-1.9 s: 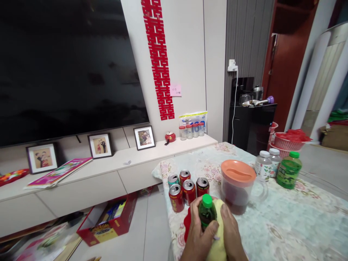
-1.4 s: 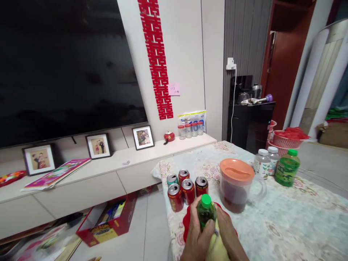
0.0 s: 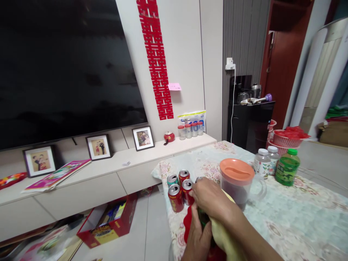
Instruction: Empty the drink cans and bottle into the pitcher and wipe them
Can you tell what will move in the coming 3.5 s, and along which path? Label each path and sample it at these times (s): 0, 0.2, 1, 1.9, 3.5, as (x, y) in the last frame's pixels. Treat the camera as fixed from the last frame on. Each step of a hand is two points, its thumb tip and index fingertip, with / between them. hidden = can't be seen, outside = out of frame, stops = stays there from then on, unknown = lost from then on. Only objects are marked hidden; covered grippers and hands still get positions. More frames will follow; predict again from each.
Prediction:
left hand: (211, 219)/(200, 200) (211, 218)/(200, 198) (210, 218)/(200, 199) (211, 218)/(198, 201) (214, 233)/(207, 206)

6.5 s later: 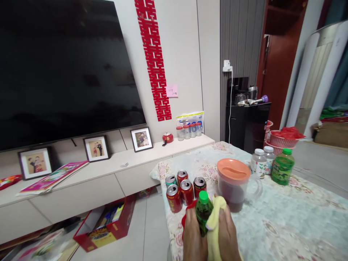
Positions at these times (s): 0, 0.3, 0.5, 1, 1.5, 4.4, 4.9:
yellow cloth: (214, 228) (218, 237) (215, 241) (211, 245) (209, 231) (208, 225) (218, 241)
left hand: (209, 224)/(202, 205) (211, 233)/(203, 208) (207, 237)/(199, 204) (200, 240)/(199, 209) (206, 230)/(199, 205) unknown
right hand: (220, 207)/(215, 199) (218, 212)/(213, 206) (215, 210)/(209, 207) (212, 215)/(205, 211) (213, 213)/(211, 200) (203, 187)/(198, 188) (199, 222)/(198, 218)

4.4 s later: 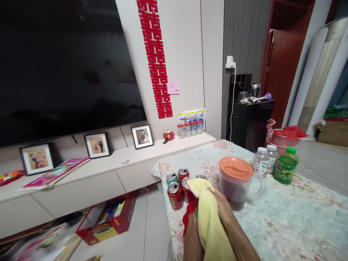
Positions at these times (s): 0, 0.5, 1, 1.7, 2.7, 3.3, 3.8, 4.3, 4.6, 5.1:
yellow cloth: (210, 223) (220, 240) (217, 242) (214, 250) (214, 228) (214, 247) outside outside outside outside
right hand: (206, 186)/(200, 186) (201, 220)/(200, 216) (213, 214)/(208, 210) (212, 223)/(203, 208) (216, 224)/(215, 200) (216, 227)/(208, 207) (218, 232)/(211, 204) unknown

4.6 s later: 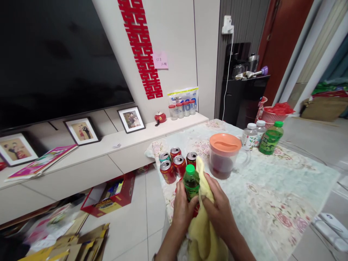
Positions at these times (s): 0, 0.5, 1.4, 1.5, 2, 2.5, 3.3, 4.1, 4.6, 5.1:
green tea bottle: (191, 183) (191, 184) (189, 191) (189, 191) (189, 183) (194, 184) (195, 184) (196, 182) stops
yellow cloth: (203, 223) (202, 232) (199, 212) (202, 219) (200, 214) (202, 218) (203, 224) (201, 225) (201, 227) (199, 221)
left hand: (197, 195)/(190, 180) (195, 199)/(187, 180) (185, 187)/(190, 183) (188, 189)/(191, 185) (195, 191)/(189, 180) (191, 188)/(190, 182) (194, 197)/(191, 185) (194, 199)/(192, 180) (195, 198)/(191, 180) (191, 192)/(191, 184)
right hand: (206, 197)/(202, 175) (203, 200)/(195, 187) (194, 183)/(187, 166) (190, 179)/(183, 165) (196, 168)/(189, 164) (207, 175)/(197, 175) (206, 179)/(199, 185) (207, 186)/(200, 184) (201, 191)/(195, 191) (204, 189)/(202, 177)

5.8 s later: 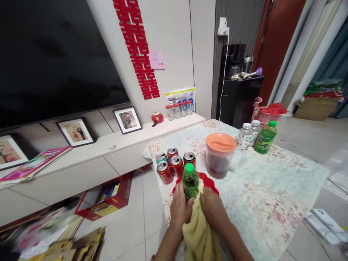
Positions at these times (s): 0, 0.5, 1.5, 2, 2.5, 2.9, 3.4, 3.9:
yellow cloth: (196, 222) (196, 222) (198, 225) (198, 222) (203, 219) (207, 224) (203, 231) (203, 225)
left hand: (191, 199)/(186, 183) (188, 192)/(189, 188) (191, 198)/(185, 180) (191, 194)/(186, 183) (194, 197)/(185, 181) (194, 199)/(186, 183) (192, 200)/(187, 180) (196, 194)/(184, 178)

